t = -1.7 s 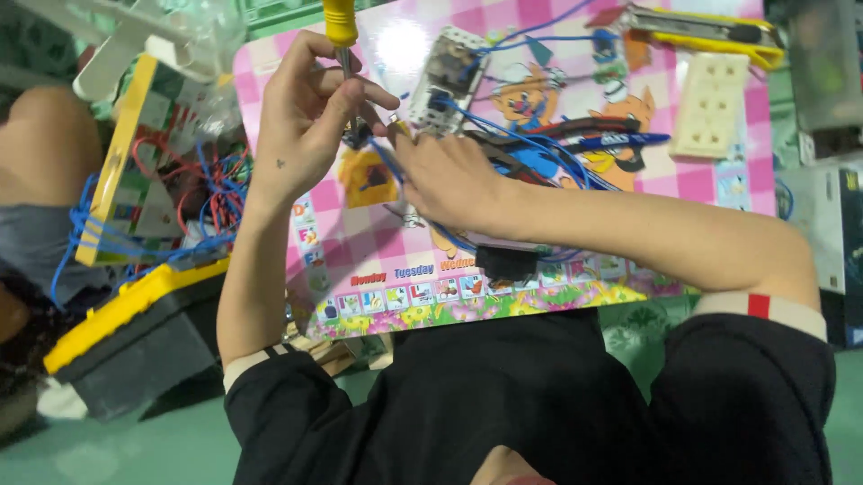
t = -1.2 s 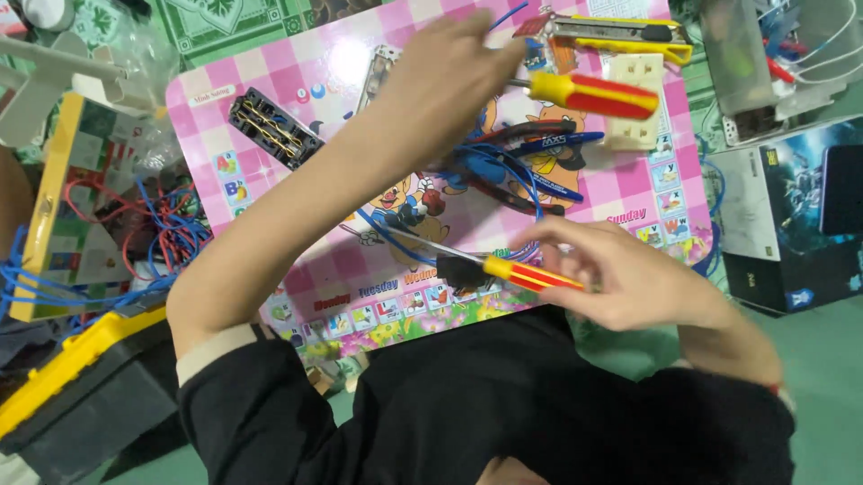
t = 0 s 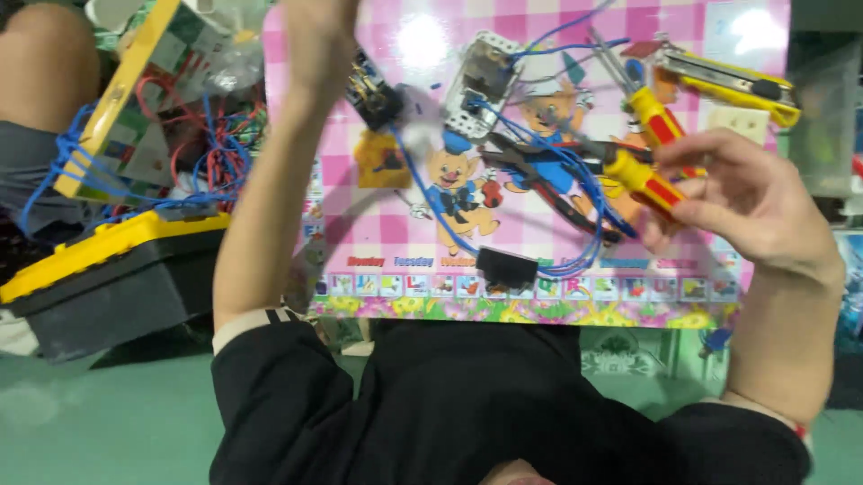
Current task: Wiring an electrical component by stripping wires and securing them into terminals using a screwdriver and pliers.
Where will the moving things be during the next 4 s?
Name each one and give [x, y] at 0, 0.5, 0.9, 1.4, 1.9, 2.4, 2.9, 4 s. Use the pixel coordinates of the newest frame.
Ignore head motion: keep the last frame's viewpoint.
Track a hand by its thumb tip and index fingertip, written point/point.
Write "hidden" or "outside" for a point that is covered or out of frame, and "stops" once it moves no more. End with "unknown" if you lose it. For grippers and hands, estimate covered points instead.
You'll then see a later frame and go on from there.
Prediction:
long yellow-red screwdriver: [627, 171] [513, 161] [528, 182] [605, 130] [588, 144] [558, 164] [689, 83] [710, 118]
white electrical socket with wires: [481, 86] [481, 86] [481, 86] [481, 86] [481, 86] [481, 86] [481, 86] [455, 125]
longer blue wire: [564, 26] [564, 26] [564, 26] [564, 26] [564, 26] [564, 26] [564, 26] [564, 63]
left hand: [390, 11]/[396, 11] [479, 140]/[482, 125] [424, 111]/[446, 119] [454, 104]/[469, 97] [433, 100]/[483, 98] [470, 139]/[478, 137] [489, 113]/[462, 40] [453, 129]/[469, 62]
right hand: [669, 213]/[650, 165] [548, 192]/[525, 154] [550, 204]/[538, 167] [620, 141]/[625, 122] [617, 141]/[605, 138] [583, 169]/[570, 161] [679, 112]/[686, 82] [701, 137]/[725, 107]

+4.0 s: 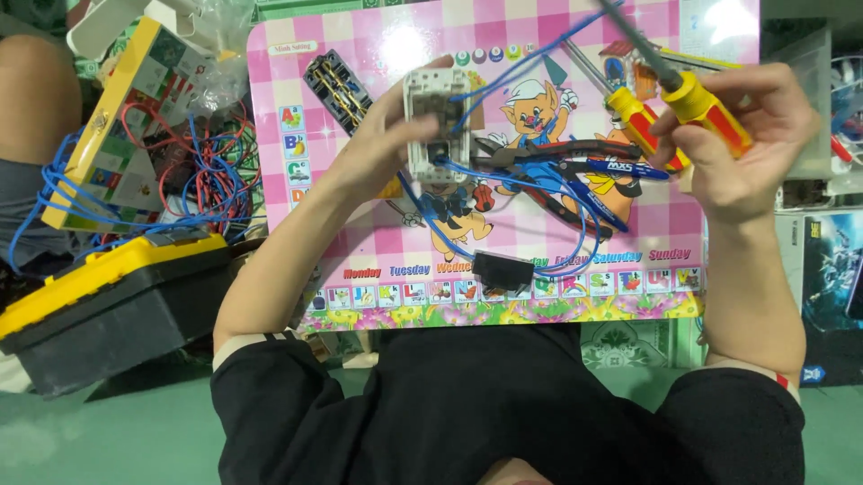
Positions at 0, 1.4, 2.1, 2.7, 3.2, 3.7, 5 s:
long yellow-red screwdriver: [688, 97] [630, 109] [548, 157] [601, 140] [544, 166] [534, 168] [692, 51]
white electrical socket with wires: [437, 124] [426, 116] [433, 160] [440, 137] stops
short blue wire: hidden [478, 78] [514, 96] [521, 94] stops
longer blue wire: [539, 54] [500, 88] [516, 79] stops
left hand: [435, 128]/[445, 60] [431, 95]/[426, 50] [435, 146]/[458, 140] [355, 121]/[361, 120] [465, 149]/[489, 133] [461, 148]/[485, 139] [479, 147]/[437, 89]
right hand: [681, 116]/[702, 85] [661, 111]/[654, 96] [561, 179]/[565, 144] [606, 156]/[618, 126] [557, 174]/[568, 164] [548, 174]/[552, 161] [706, 83]/[696, 56]

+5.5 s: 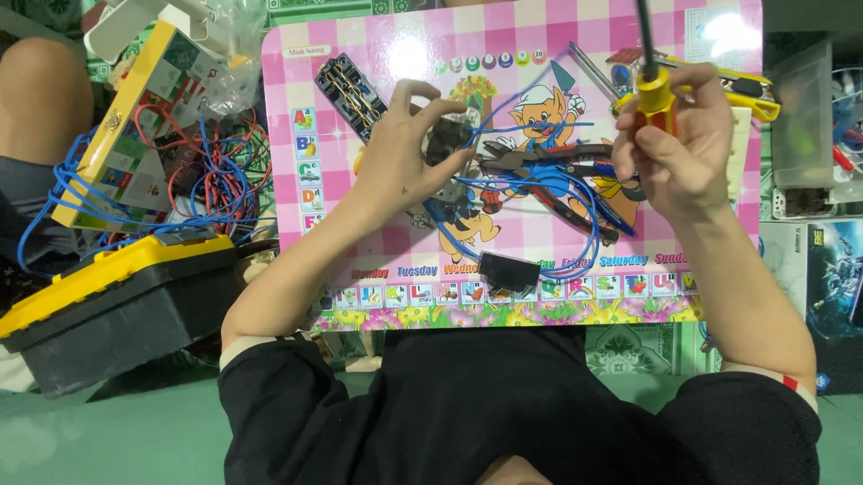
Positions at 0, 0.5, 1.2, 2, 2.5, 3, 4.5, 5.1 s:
long yellow-red screwdriver: [654, 92] [616, 146] [611, 131] [614, 149] [612, 152] [606, 147] [610, 132] [610, 129]
white electrical socket with wires: [450, 145] [444, 116] [442, 118] [444, 139] [455, 129] [443, 128] [436, 125] [435, 130]
short blue wire: [534, 127] [413, 55] [417, 81] [537, 130] [546, 127] [524, 120] [528, 114] [518, 96]
longer blue wire: [526, 89] [509, 42] [515, 86] [519, 113] [518, 89] [517, 83] [520, 72] [514, 121]
left hand: [473, 150]/[463, 109] [444, 126]/[450, 57] [432, 108]/[444, 87] [454, 121]/[463, 115] [456, 116]/[466, 108] [448, 106]/[462, 101] [459, 108]/[466, 104] [448, 99]/[447, 99]
right hand: [636, 130]/[667, 89] [614, 151]/[630, 132] [609, 138]/[624, 122] [615, 162]/[612, 140] [622, 159]/[615, 138] [631, 134]/[616, 110] [638, 117]/[633, 93] [630, 135]/[639, 96]

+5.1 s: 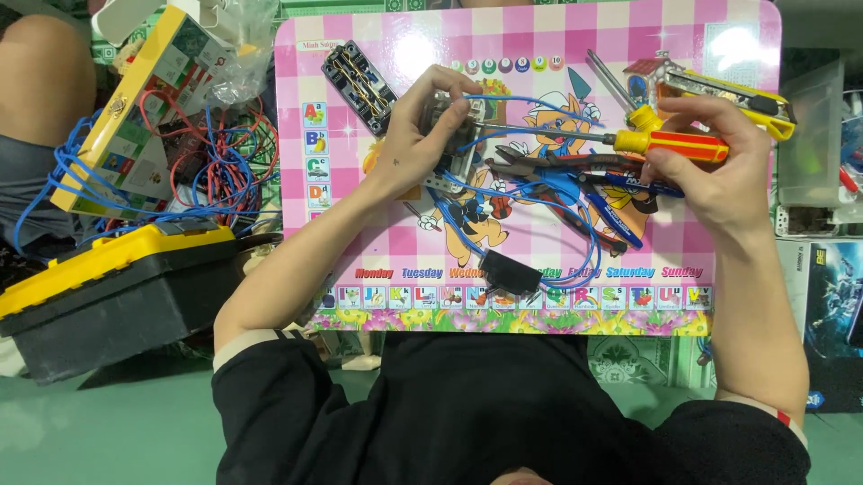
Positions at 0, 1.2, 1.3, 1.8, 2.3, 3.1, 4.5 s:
long yellow-red screwdriver: [628, 140] [634, 134] [650, 129] [654, 141] [648, 143] [627, 166] [627, 160]
white electrical socket with wires: [456, 135] [457, 127] [462, 123] [468, 123] [466, 122] [461, 118] [450, 118]
longer blue wire: [533, 128] [529, 60] [519, 57] [529, 65] [516, 54] [531, 108] [534, 129]
left hand: [468, 102]/[466, 103] [463, 125]/[434, 63] [471, 118]/[441, 58] [474, 120]/[479, 66] [472, 116]/[474, 74] [473, 115]/[479, 93] [461, 116]/[467, 95]
right hand: [648, 148]/[660, 109] [653, 142]/[671, 125] [677, 130]/[692, 124] [691, 131]/[699, 132] [679, 142]/[699, 137] [639, 186]/[632, 156] [651, 155]/[647, 131]

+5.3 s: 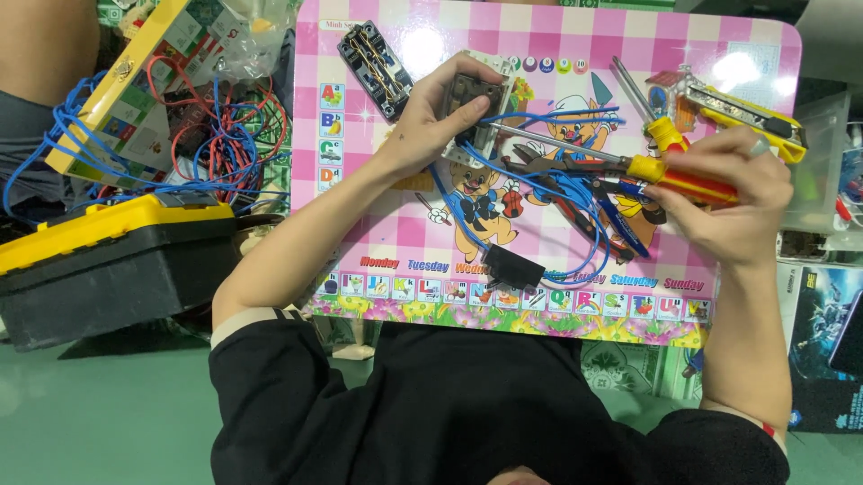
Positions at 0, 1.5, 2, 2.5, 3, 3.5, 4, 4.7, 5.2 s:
long yellow-red screwdriver: [643, 168] [645, 166] [650, 159] [657, 155] [638, 164] [645, 164] [692, 138] [687, 120] [661, 150]
white electrical socket with wires: [476, 108] [480, 109] [480, 106] [484, 107] [478, 108] [486, 116] [485, 98] [498, 99] [490, 100]
longer blue wire: [560, 120] [554, 141] [517, 184] [531, 171] [560, 126] hidden hidden hidden hidden
left hand: [487, 101]/[496, 83] [494, 108]/[501, 85] [496, 109]/[502, 75] [502, 118]/[503, 111] [511, 116]/[508, 110] [480, 121]/[512, 60] [471, 122]/[492, 25] [491, 104]/[509, 36] [463, 118]/[503, 37]
right hand: [650, 185]/[673, 154] [693, 143]/[686, 114] [693, 145]/[685, 123] [679, 156]/[685, 123] [662, 162]/[651, 146] [672, 157]/[662, 145] [718, 138]/[705, 135] [699, 134]/[708, 122] [672, 165]/[691, 145]

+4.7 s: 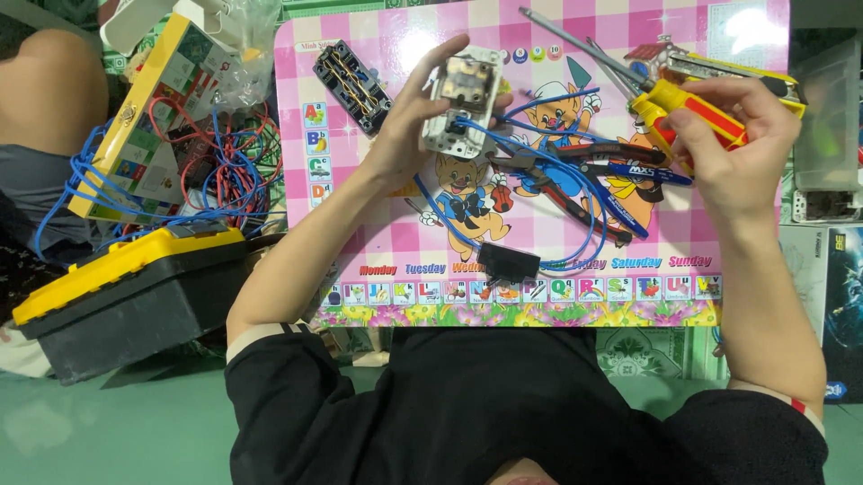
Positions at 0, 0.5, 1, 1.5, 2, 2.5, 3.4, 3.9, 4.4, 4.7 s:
long yellow-red screwdriver: [665, 96] [642, 129] [618, 148] [617, 151] [618, 150] [616, 148] [609, 147] stops
left hand: [454, 107]/[467, 38] [432, 124]/[464, 39] [439, 125]/[464, 35] [441, 125]/[464, 37] [444, 126]/[464, 33] [443, 122]/[459, 34] [452, 112]/[449, 27] [456, 112]/[456, 22] [458, 98]/[453, 30] [460, 99]/[455, 34]
right hand: [679, 108]/[687, 95] [655, 144]/[672, 120] [629, 159]/[643, 142] [633, 159]/[638, 153] [633, 157]/[639, 150] [633, 158]/[637, 150] [625, 154]/[620, 127] [624, 157]/[608, 144] [620, 163]/[611, 142] [617, 165]/[610, 140]

